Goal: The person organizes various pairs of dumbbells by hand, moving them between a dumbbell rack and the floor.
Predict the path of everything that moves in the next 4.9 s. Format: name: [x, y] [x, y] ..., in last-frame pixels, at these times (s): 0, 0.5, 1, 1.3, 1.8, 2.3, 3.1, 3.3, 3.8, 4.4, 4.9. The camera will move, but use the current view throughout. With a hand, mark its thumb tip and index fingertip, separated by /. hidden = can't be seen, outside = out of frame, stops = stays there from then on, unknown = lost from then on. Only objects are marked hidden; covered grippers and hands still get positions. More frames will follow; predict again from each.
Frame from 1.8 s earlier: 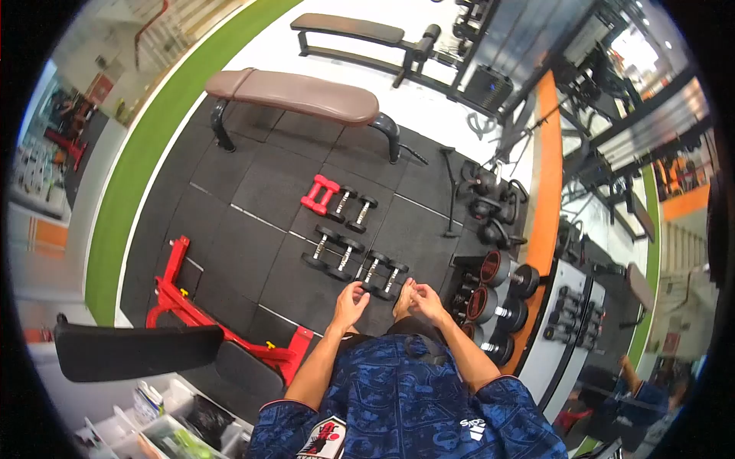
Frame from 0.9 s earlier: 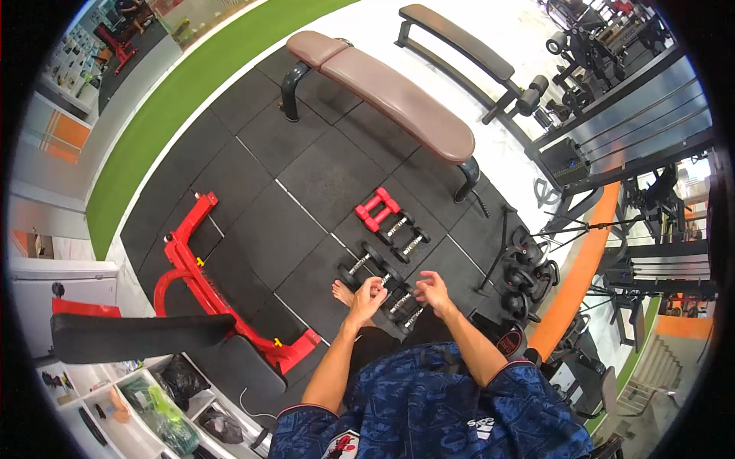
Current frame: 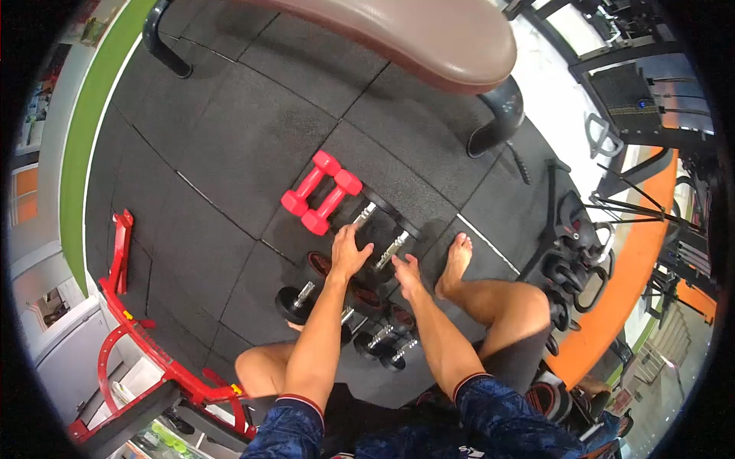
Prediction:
black 2.5 kg dumbbell with chrome handle: [363, 217] [364, 230] [340, 339] outside hidden hidden outside outside outside outside outside
black 2.5 kg dumbbell with chrome handle: [392, 249] [398, 254] [410, 345] outside hidden outside outside outside outside outside outside
left hand: [370, 245]/[355, 223] [374, 232]/[367, 234] [360, 336]/[357, 345] outside unknown
right hand: [393, 255]/[405, 254] [391, 241]/[395, 248] [391, 340]/[403, 350] outside unknown

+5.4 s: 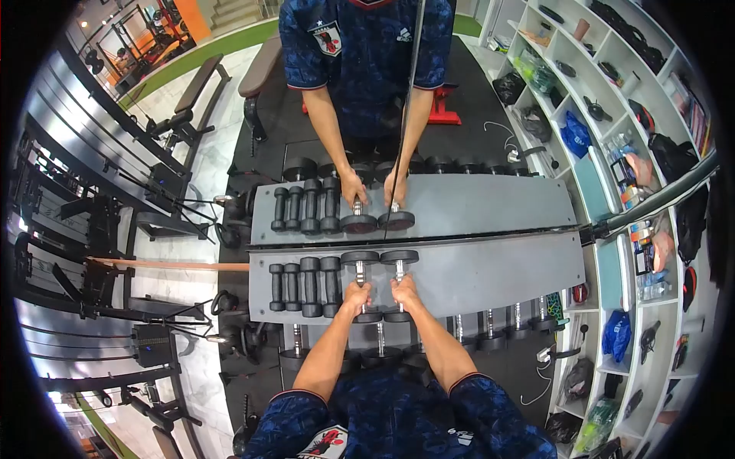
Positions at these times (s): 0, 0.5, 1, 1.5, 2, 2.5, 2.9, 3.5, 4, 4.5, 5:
left hand: [371, 284]/[368, 286] [368, 284]/[366, 289] [364, 288]/[350, 280] [360, 345]/[351, 338] [390, 437]/[388, 438] outside outside outside outside outside outside
right hand: [391, 281]/[401, 279] [386, 278]/[400, 277] [395, 296]/[409, 282] [427, 332]/[431, 317] [442, 377]/[438, 372] [402, 418]/[399, 416] [395, 457]/[391, 451] outside outside outside outside

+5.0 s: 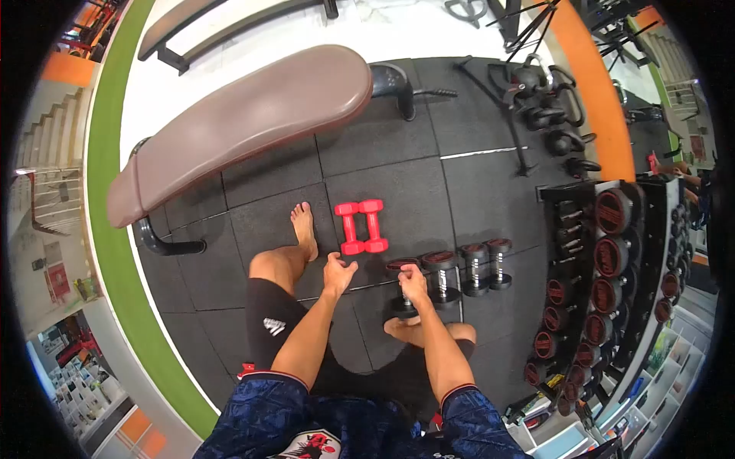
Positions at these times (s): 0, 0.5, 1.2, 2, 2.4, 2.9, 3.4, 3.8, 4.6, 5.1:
red hex dumbbell: [349, 228] [349, 227] [352, 250] outside outside [616, 455] [643, 421] [651, 401] [663, 355] [666, 338]
red hex dumbbell: [373, 226] [373, 224] [382, 256] outside outside outside [626, 445] [644, 423] [659, 345] [656, 342]
left hand: [355, 265]/[337, 255] [358, 227]/[350, 225] [361, 255]/[360, 248] outside outside outside [637, 436]/[643, 431] [648, 415]/[654, 407] [665, 369]/[668, 358] [670, 347]/[671, 346]
right hand: [402, 275]/[404, 268] [369, 225]/[377, 221] [375, 253]/[377, 252] outside outside outside [629, 438]/[632, 433] [644, 420]/[649, 414] [661, 338]/[660, 339] [659, 335]/[657, 336]

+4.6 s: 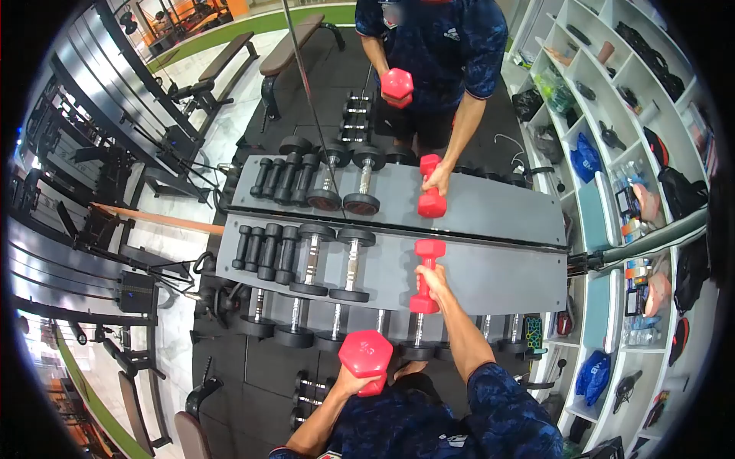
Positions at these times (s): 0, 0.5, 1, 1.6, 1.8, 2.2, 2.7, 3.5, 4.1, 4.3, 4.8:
red hex dumbbell: [366, 360] [388, 300] [389, 272] [386, 272] [388, 265] [388, 271] stops
left hand: [383, 373]/[376, 352] [401, 301]/[401, 295] [401, 265]/[400, 266] [398, 266]/[387, 265] [398, 277]/[382, 262] [357, 359]/[354, 353] [362, 418]/[361, 415] outside outside outside/[292, 457] [298, 427]/[300, 428]
right hand: [417, 271]/[419, 272] [419, 264]/[422, 266] [422, 264]/[424, 266] [416, 265]/[417, 270] [414, 264]/[417, 269] [425, 306]/[439, 291] [434, 379]/[432, 370] outside [307, 458]/[299, 450] [289, 441]/[284, 431] [299, 405]/[298, 398]

